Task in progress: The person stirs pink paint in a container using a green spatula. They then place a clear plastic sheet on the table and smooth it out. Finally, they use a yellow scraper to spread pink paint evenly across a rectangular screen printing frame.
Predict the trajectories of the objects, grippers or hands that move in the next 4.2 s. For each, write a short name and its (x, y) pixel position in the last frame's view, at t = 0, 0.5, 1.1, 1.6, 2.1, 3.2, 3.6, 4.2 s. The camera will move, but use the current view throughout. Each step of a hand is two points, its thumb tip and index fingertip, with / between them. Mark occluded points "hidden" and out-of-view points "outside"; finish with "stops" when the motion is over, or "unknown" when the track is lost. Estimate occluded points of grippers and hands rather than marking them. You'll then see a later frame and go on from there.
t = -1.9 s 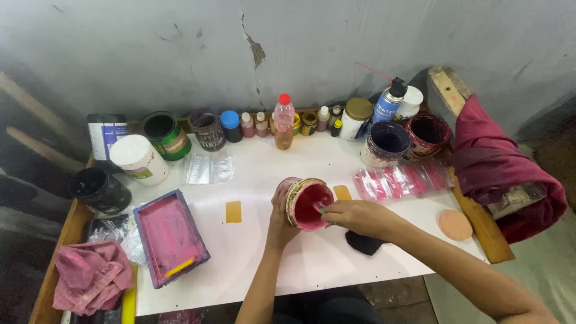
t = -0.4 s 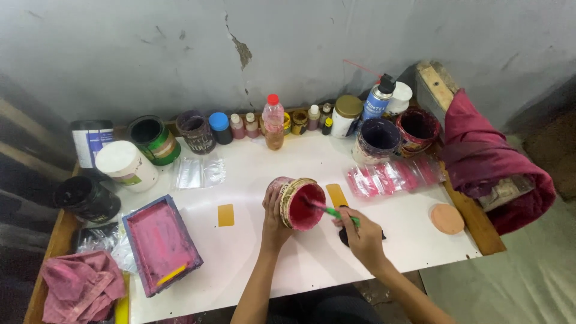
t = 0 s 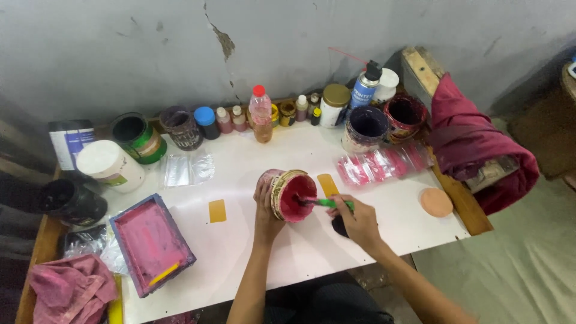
pink paint container: (289, 194) (289, 196) (286, 195) (283, 192) (277, 192) (278, 191) (282, 193) (286, 193)
green-handled spatula: (323, 202) (320, 193) (310, 188) (311, 196) (303, 209) (291, 198) (297, 197) (313, 189)
left hand: (292, 201)/(272, 186) (292, 202)/(271, 187) (292, 201)/(269, 184) (289, 198)/(265, 184) (287, 192)/(261, 180) (294, 201)/(255, 180) (296, 200)/(261, 181) (296, 197)/(267, 180)
right hand: (335, 199)/(329, 202) (328, 193)/(325, 192) (317, 195)/(312, 193) (321, 193)/(317, 197) (323, 205)/(313, 207) (301, 215)/(292, 210) (310, 214)/(300, 209) (327, 200)/(318, 199)

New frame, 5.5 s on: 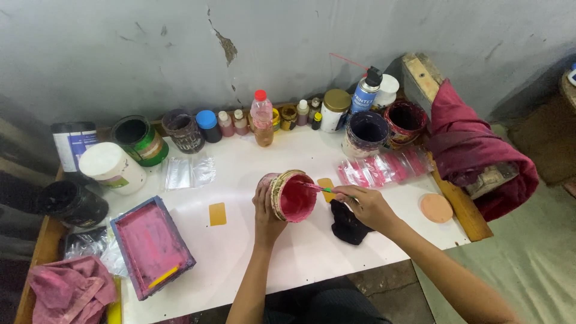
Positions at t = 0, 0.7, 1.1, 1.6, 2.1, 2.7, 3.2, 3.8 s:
pink paint container: (290, 195) (287, 196) (282, 191) (277, 190) (274, 185) (275, 183) (270, 181) (271, 188)
green-handled spatula: (325, 190) (321, 213) (302, 213) (284, 224) (299, 214) (300, 210) (310, 219) (318, 190)
left hand: (291, 204)/(272, 187) (293, 202)/(270, 189) (296, 199)/(258, 185) (285, 199)/(253, 184) (287, 196)/(252, 183) (290, 197)/(254, 179) (292, 192)/(250, 174) (289, 195)/(247, 184)
right hand: (338, 195)/(332, 192) (341, 208)/(331, 209) (313, 225)/(311, 214) (289, 245)/(286, 233) (314, 229)/(310, 216) (309, 227)/(305, 219) (326, 234)/(317, 230) (347, 186)/(337, 187)

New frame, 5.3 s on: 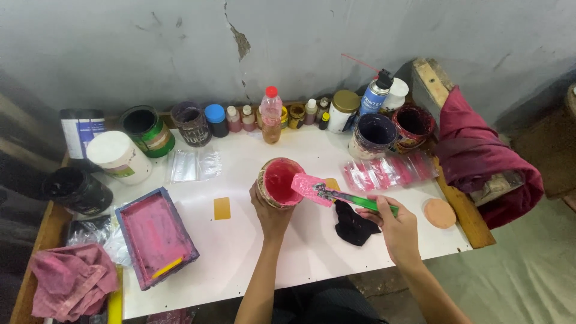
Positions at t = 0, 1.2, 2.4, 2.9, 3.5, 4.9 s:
pink paint container: (281, 184) (290, 185) (279, 183) (288, 159) (279, 149) (243, 132)
green-handled spatula: (345, 197) (321, 207) (301, 164) (310, 140) (301, 132) (263, 111)
black cloth: (355, 225) (355, 225) (355, 225) (357, 213) (340, 192) (289, 186)
left hand: (300, 193)/(260, 179) (300, 193)/(271, 178) (303, 196)/(260, 170) (306, 178)/(274, 152) (298, 162)/(277, 140) (239, 216)/(243, 215)
right hand: (381, 198)/(370, 197) (336, 209)/(329, 207) (305, 163)/(313, 148) (341, 216)/(348, 201) (328, 212)/(326, 195) (276, 202)/(272, 185)

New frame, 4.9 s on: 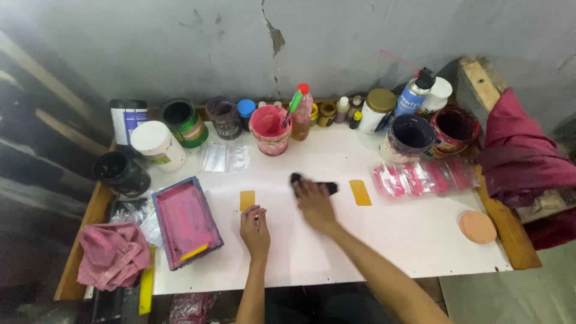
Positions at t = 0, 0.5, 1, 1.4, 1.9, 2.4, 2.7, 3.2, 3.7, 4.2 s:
black cloth: (312, 186) (366, 229) (406, 240) stops
clear plastic sheet: hidden hidden hidden (237, 160) (227, 157) (279, 199) (310, 213) (331, 203) (316, 187) (309, 191)
left hand: (261, 211)/(265, 211) (262, 210)/(264, 221) (260, 209)/(266, 222) (255, 212)/(262, 214) (255, 210)/(260, 210) (248, 210)/(263, 199) (299, 208)/(290, 205) (317, 200)/(312, 193) (280, 194)/(272, 181) (261, 196)/(263, 192)
right hand: (298, 200)/(295, 183) (353, 247)/(349, 226) (315, 211)/(312, 207) (240, 181)/(237, 173) (230, 170)/(229, 153) (292, 208)/(291, 203) (326, 224)/(320, 220) (349, 217)/(354, 202) (340, 220)/(346, 204) (362, 223)/(372, 207)

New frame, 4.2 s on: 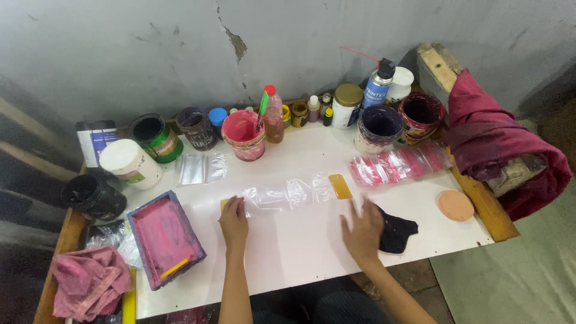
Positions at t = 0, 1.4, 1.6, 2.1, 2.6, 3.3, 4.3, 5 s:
black cloth: (395, 230) (320, 232) (318, 231) (319, 231) (312, 234) (333, 227) (382, 221) (382, 221)
left hand: (240, 204)/(242, 199) (317, 232)/(317, 225) (314, 227)/(313, 225) (310, 229)/(314, 222) (303, 222)/(305, 222) (281, 218)/(283, 214) (247, 204)/(235, 194) (247, 205)/(248, 194)
right hand: (343, 217)/(351, 200) (300, 275)/(295, 256) (305, 274)/(297, 254) (304, 273)/(297, 253) (306, 237)/(309, 234) (344, 236)/(334, 218) (325, 183)/(329, 180) (323, 179)/(325, 172)

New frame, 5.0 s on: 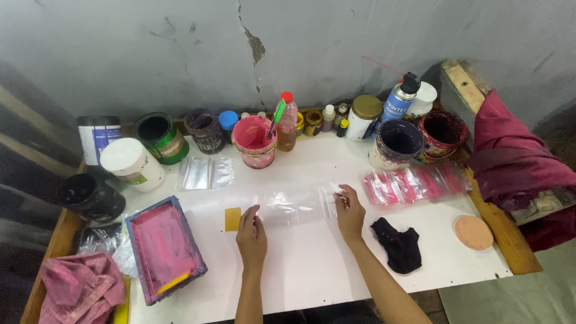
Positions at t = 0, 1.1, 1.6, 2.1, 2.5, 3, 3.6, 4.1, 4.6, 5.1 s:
clear plastic sheet: (295, 204) (295, 186) stops
left hand: (256, 219)/(257, 207) (255, 198)/(253, 182) (254, 199)/(253, 183) (253, 202)/(251, 185) (254, 201)/(250, 186) (249, 203)/(246, 187) (273, 204)/(263, 198) (241, 207)/(237, 198) (231, 211)/(231, 201) (229, 212)/(229, 202)
right hand: (337, 196)/(339, 188) (338, 188)/(338, 172) (338, 188)/(336, 174) (337, 185)/(337, 174) (340, 184)/(342, 174) (344, 185)/(346, 176) (307, 209)/(307, 196) (270, 211)/(275, 190) (254, 199)/(271, 184) (242, 193)/(259, 182)

